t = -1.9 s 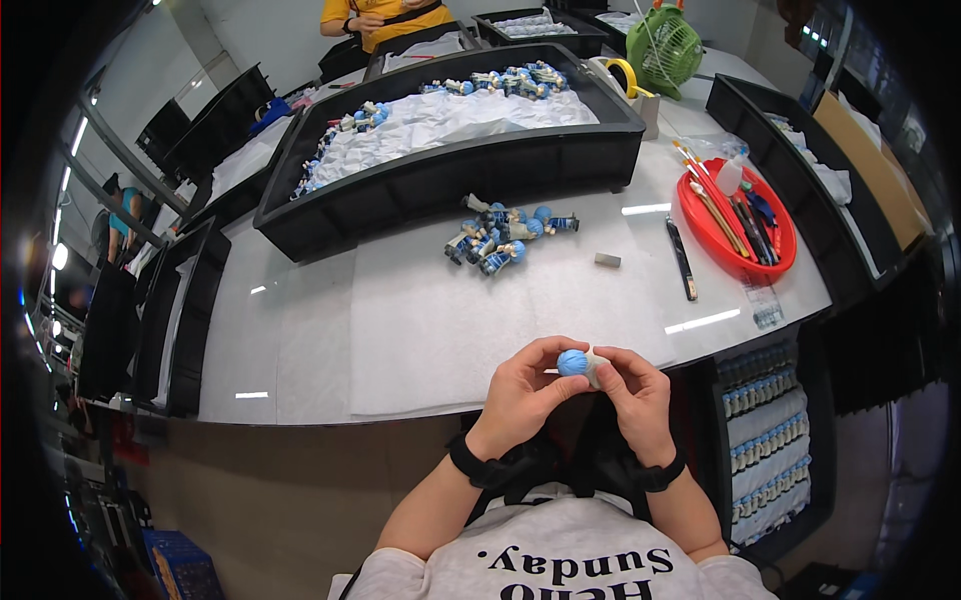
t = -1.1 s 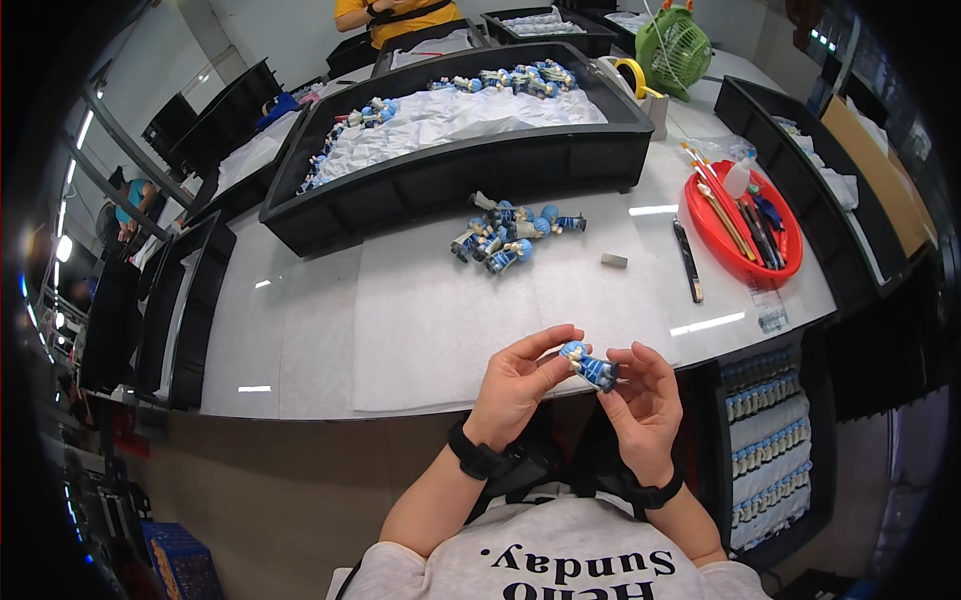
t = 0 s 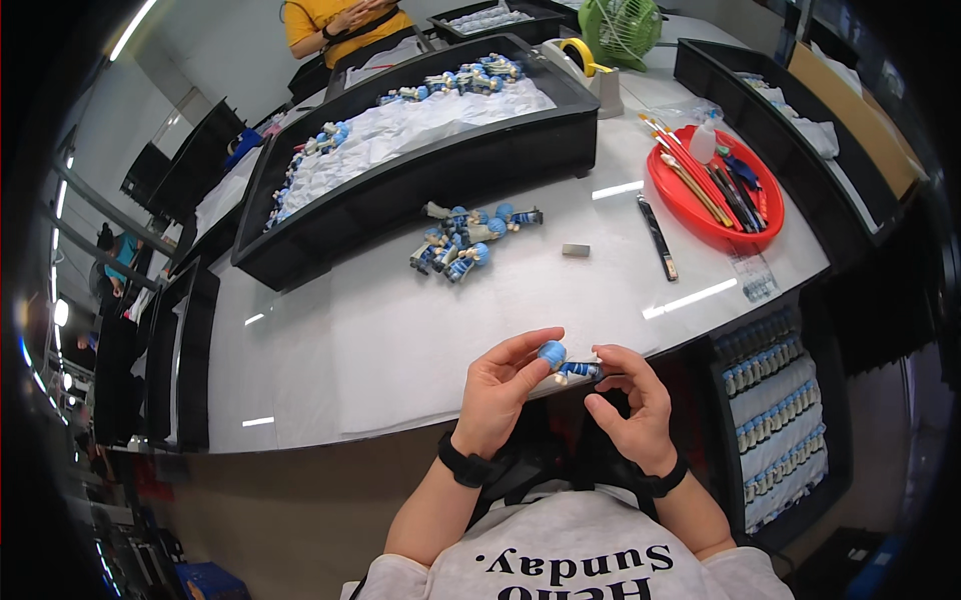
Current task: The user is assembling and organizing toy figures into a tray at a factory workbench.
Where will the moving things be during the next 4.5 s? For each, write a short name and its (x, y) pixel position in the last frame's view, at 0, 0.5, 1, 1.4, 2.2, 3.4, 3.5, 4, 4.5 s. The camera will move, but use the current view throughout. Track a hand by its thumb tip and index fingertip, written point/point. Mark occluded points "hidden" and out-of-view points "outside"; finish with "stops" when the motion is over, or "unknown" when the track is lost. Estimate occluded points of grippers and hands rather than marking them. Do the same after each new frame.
blue-haired toy figure: (569, 364) (641, 416) (804, 334) hidden hidden hidden hidden hidden hidden
white tissue paper sheet: hidden hidden hidden hidden (763, 312) (750, 333) (745, 330) (761, 329) (788, 398)
left hand: (546, 361)/(551, 332) (599, 411)/(625, 386) (569, 362)/(576, 347) (568, 368)/(578, 358) (573, 361)/(581, 351) (583, 364)/(597, 351) (581, 364)/(594, 353) (589, 361)/(600, 354) (593, 366)/(602, 358)
right hand: (597, 392)/(604, 350) (656, 421)/(642, 399) (805, 337)/(811, 332) (791, 329)/(794, 323) (685, 306)/(692, 285) (645, 371)/(646, 351) (637, 353)/(641, 332) (748, 361)/(752, 354) (785, 476)/(787, 472)

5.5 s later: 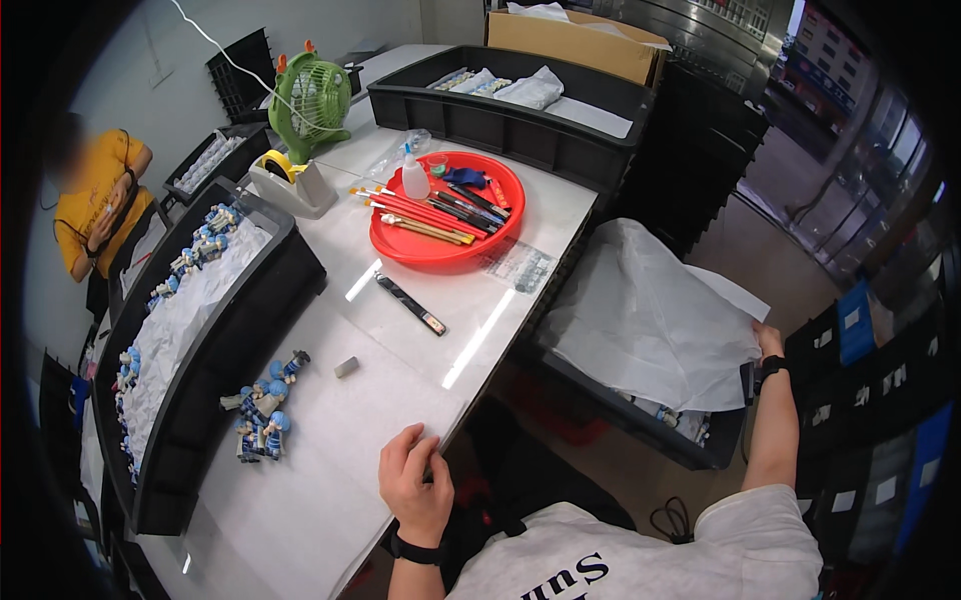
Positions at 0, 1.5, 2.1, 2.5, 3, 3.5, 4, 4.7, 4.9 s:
white tissue paper sheet: (653, 319) (643, 343) (645, 341) (653, 345) (645, 344) (647, 337) (651, 331) (657, 334) (643, 331)
left hand: (432, 454)/(432, 442) (427, 459)/(431, 445) (424, 461)/(427, 447) (432, 457)/(436, 445) (432, 453)/(434, 441) (432, 460)/(436, 447) (435, 455)/(439, 441) (453, 440)/(450, 428) (447, 452)/(442, 440)
right hand: (752, 320)/(751, 323) (687, 380)/(715, 350) (610, 285)/(622, 266) (613, 284)/(620, 268) (606, 302)/(611, 279) (592, 329)/(601, 304) (582, 356)/(586, 348) (586, 368)/(575, 359) (585, 333)/(576, 332)

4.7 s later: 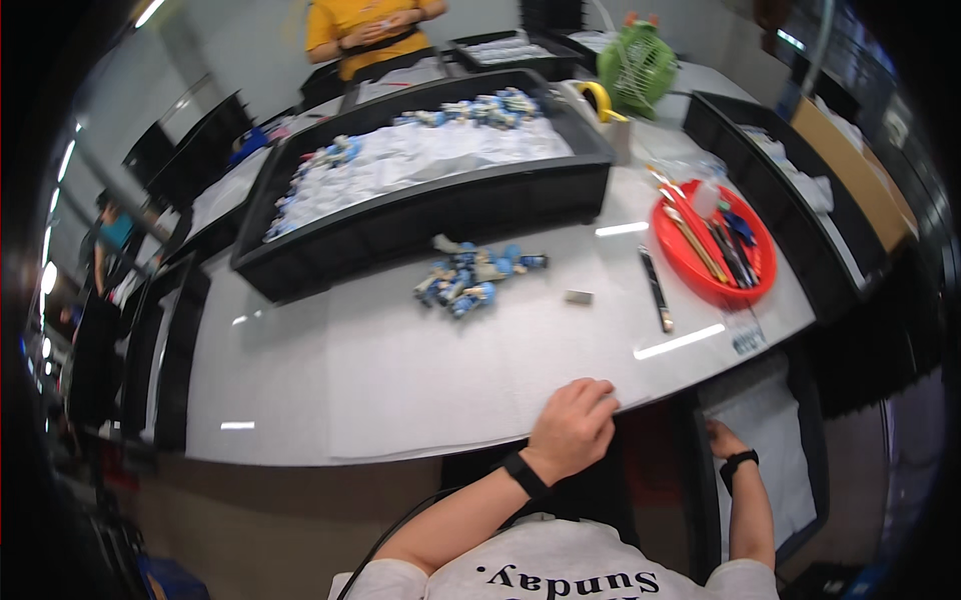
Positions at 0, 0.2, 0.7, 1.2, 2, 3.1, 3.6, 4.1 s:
blue-haired toy figure: hidden hidden hidden (478, 292) (538, 344) (518, 371) (512, 389) (586, 420)
left hand: (605, 416)/(614, 405) (600, 421)/(605, 410) (464, 258)/(478, 244) (483, 292)/(479, 286) (526, 336)/(536, 305) (494, 356)/(504, 341) (496, 375)/(513, 363) (559, 428)/(573, 404)
right hand: (697, 441)/(694, 428) (720, 414)/(715, 408) (564, 418)/(549, 405) (518, 393)/(501, 383) (566, 354)/(542, 340) (521, 404)/(539, 351) (533, 414)/(551, 365) (604, 442)/(605, 418)

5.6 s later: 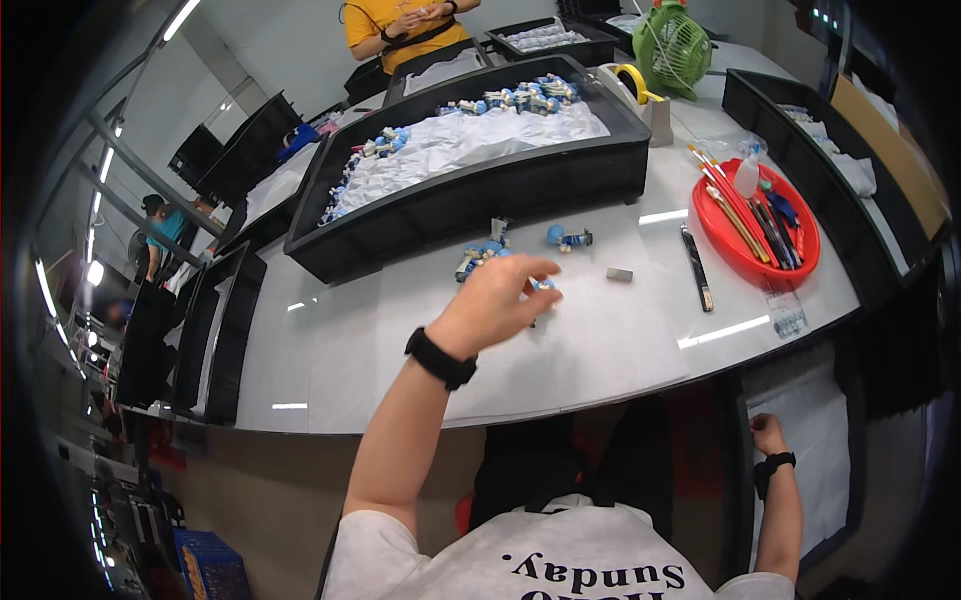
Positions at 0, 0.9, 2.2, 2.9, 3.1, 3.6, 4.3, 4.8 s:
blue-haired toy figure: (541, 292) (594, 372) (638, 405) (758, 419) stops
blue-haired toy figure: (499, 284) (499, 284) (499, 284) (515, 283) (549, 300) (612, 363) (601, 388) (605, 399)
left hand: (564, 300)/(563, 279) (576, 354)/(589, 342) (621, 419)/(632, 396) (515, 291)/(511, 268) (550, 296)/(542, 279) (588, 335)/(607, 329) (583, 381)/(598, 357) (592, 384)/(606, 376)
right hand: (750, 430)/(752, 427) (622, 387)/(594, 382) (647, 422)/(651, 395) (759, 426)/(763, 419) (751, 428)/(756, 421) (772, 397)/(774, 391) (621, 413)/(621, 384) (602, 427)/(618, 390)

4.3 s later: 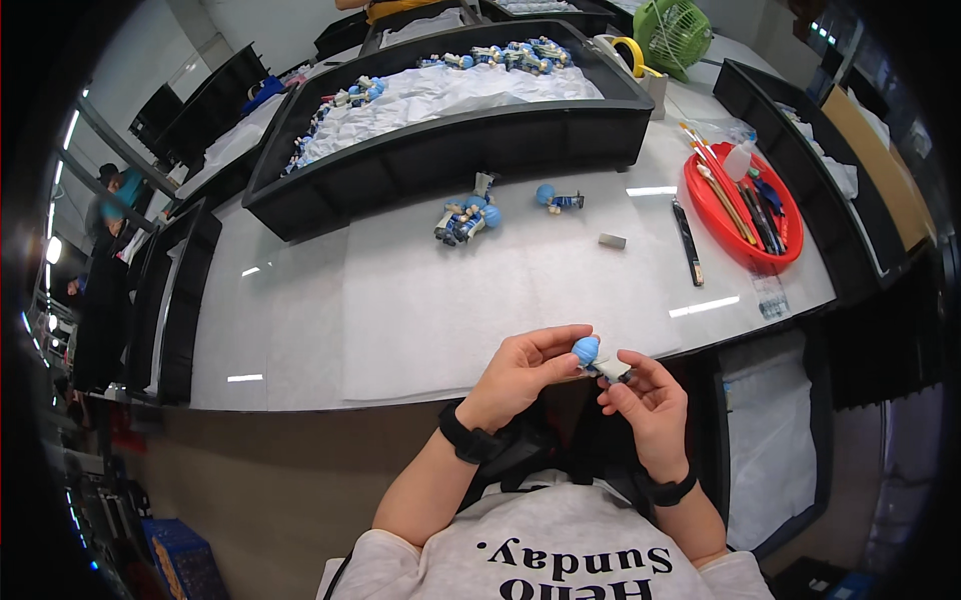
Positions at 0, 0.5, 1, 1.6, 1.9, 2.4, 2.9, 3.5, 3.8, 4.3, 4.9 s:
blue-haired toy figure: (599, 361) (603, 373) (690, 361) (729, 395) (719, 387) (739, 393) stops
blue-haired toy figure: hidden hidden hidden hidden hidden hidden (461, 224) (519, 286) (533, 301) (548, 315) (553, 312)
left hand: (578, 354)/(591, 328) (585, 357)/(597, 348) (604, 375)/(613, 350) (591, 359)/(603, 343) (576, 360)/(586, 336) (452, 205)/(446, 160) (457, 249)/(459, 211) (537, 324)/(523, 261) (549, 327)/(556, 291) (533, 297)/(536, 279) (530, 298)/(540, 277)
right hand: (617, 388)/(614, 357) (600, 403)/(615, 364) (696, 381)/(701, 365) (730, 403)/(737, 397) (721, 391)/(723, 388) (733, 357)/(733, 349) (636, 357)/(633, 341) (548, 323)/(539, 299) (539, 313)/(529, 294) (556, 344)/(556, 302) (560, 344)/(564, 297)

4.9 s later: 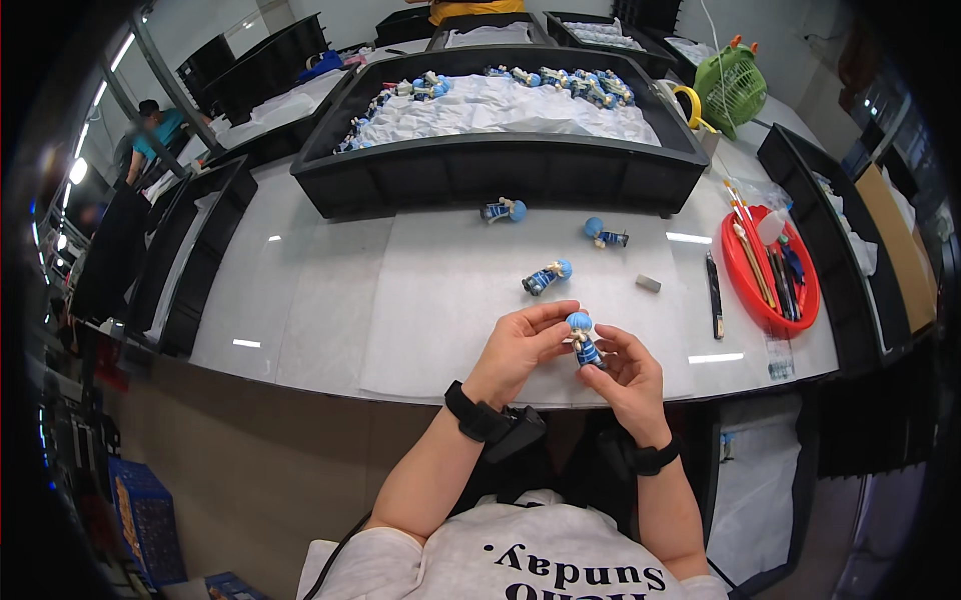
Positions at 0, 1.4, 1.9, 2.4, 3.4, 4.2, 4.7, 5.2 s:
blue-haired toy figure: (584, 340) (580, 351) (745, 378) (732, 446) hidden hidden hidden (749, 442)
blue-haired toy figure: (547, 277) (547, 277) (547, 277) (521, 266) (597, 377) (610, 384) (613, 396) (772, 414)
left hand: (566, 323)/(577, 304) (559, 338)/(572, 316) (557, 285)/(565, 250) (542, 265)/(544, 254) (589, 342)/(602, 340) (589, 366)/(599, 355) (606, 382)/(612, 366) (596, 396)/(608, 372)
right hand: (585, 371)/(596, 328) (607, 354)/(596, 334) (749, 396)/(759, 372) (732, 453)/(739, 449) (659, 410)/(646, 397) (620, 406)/(627, 377) (623, 418)/(631, 394) (771, 419)/(776, 416)

